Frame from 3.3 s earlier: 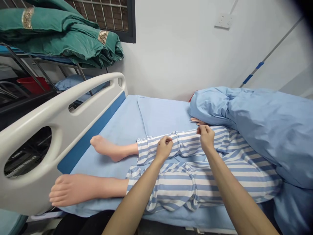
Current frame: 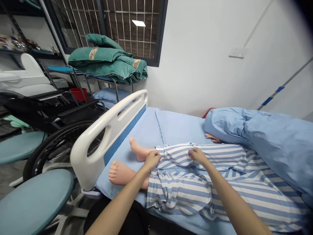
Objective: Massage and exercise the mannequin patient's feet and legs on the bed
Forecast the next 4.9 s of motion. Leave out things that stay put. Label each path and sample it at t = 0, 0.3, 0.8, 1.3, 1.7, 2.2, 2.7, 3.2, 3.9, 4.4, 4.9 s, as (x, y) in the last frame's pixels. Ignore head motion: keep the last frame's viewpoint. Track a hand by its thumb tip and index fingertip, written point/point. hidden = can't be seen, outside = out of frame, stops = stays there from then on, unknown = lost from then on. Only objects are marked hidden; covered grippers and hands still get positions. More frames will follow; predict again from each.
left hand: (160, 158)/(161, 159) (155, 169)/(158, 170) (152, 149)/(153, 146) (159, 145)/(161, 146) (171, 144)/(172, 146) (178, 142)/(179, 145) (185, 145)/(184, 148) (158, 155)/(159, 154) (145, 175)/(147, 186) (156, 175)/(153, 183) (156, 176)/(154, 183)
right hand: (191, 150)/(192, 155) (166, 157)/(168, 163) (155, 144)/(154, 150) (166, 140)/(166, 147) (181, 140)/(180, 146) (192, 141)/(192, 148) (201, 141)/(201, 147) (194, 144)/(195, 152) (153, 174)/(154, 186) (158, 176)/(158, 186) (165, 175)/(162, 185)

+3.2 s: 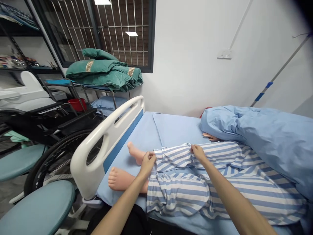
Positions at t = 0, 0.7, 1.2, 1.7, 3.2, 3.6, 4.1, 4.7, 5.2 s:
left hand: (156, 158)/(156, 157) (142, 178)/(145, 189) (154, 177)/(151, 186) (153, 178)/(152, 185) (207, 182)/(207, 191) (206, 189)/(207, 196) (151, 171)/(150, 177) (145, 171)/(146, 176) (160, 171)/(160, 176)
right hand: (190, 145)/(191, 152) (150, 177)/(152, 188) (156, 179)/(157, 188) (162, 176)/(160, 187) (214, 180)/(214, 190) (224, 181)/(222, 190) (193, 178)/(193, 188) (151, 173)/(150, 184) (171, 175)/(170, 185)

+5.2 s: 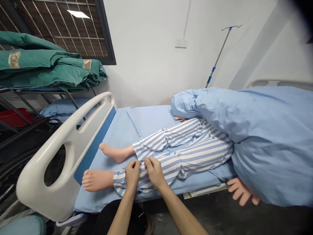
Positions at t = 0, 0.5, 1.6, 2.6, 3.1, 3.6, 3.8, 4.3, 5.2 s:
mannequin's right leg in striped pajamas: (162, 139) (162, 139) (162, 139) (160, 142) (159, 141) (168, 120) (175, 108) (155, 131) (153, 140)
left hand: (138, 161)/(139, 165) (162, 158)/(163, 163) (176, 151)/(181, 158) (116, 158)/(113, 159) (96, 172)/(104, 172) (110, 158)/(117, 154) (113, 156)/(121, 152) (98, 172)/(101, 175) (99, 171)/(103, 171)
right hand: (147, 160)/(148, 169) (170, 159)/(170, 168) (195, 153)/(193, 158) (122, 158)/(121, 151) (118, 161)/(119, 152) (126, 85)/(127, 96) (171, 46)/(148, 72) (113, 132)/(113, 123) (117, 160)/(119, 151)

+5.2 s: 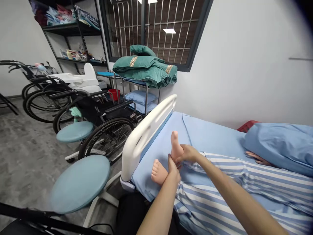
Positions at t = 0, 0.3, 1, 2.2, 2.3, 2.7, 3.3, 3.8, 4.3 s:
mannequin's right leg in striped pajamas: (218, 164) (238, 159) hidden (231, 174) (230, 173) (226, 172) (262, 158) (269, 160) (228, 170)
left hand: (158, 160)/(160, 162) (161, 158)/(167, 160) (173, 154)/(179, 156) (154, 161)/(158, 168) (153, 161)/(158, 168) (153, 162)/(157, 168) (171, 151)/(180, 156) (171, 151)/(176, 161) (163, 156)/(167, 162)
right hand: (177, 161)/(178, 153) (206, 137)/(205, 129) unknown

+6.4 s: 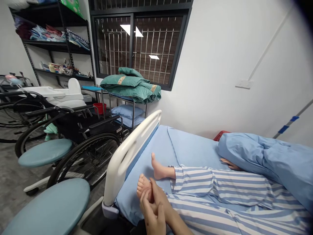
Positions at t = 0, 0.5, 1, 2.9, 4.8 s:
mannequin's left leg in striped pajamas: (215, 217) (216, 220) (219, 212) (217, 214) (209, 207)
left hand: (159, 201)/(150, 189) (155, 201)/(148, 196) (157, 188)/(158, 188) (146, 193)/(149, 191) (145, 193)/(150, 187)
right hand: (143, 201)/(144, 183) (148, 202)/(153, 191) (157, 191)/(161, 174) (156, 196)/(157, 183) (153, 196)/(157, 190)

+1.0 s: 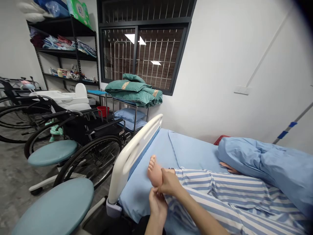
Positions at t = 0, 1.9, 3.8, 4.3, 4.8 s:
mannequin's left leg in striped pajamas: (215, 211) (210, 209) (200, 198) (202, 202) (208, 198)
left hand: (158, 187)/(159, 188) (147, 193)/(150, 191) (146, 193)/(151, 188) (146, 192)/(150, 187) (154, 182)/(162, 178)
right hand: (158, 190)/(162, 175) (157, 195)/(158, 183) (154, 196)/(157, 190) (156, 194)/(157, 187) (176, 168)/(179, 158)

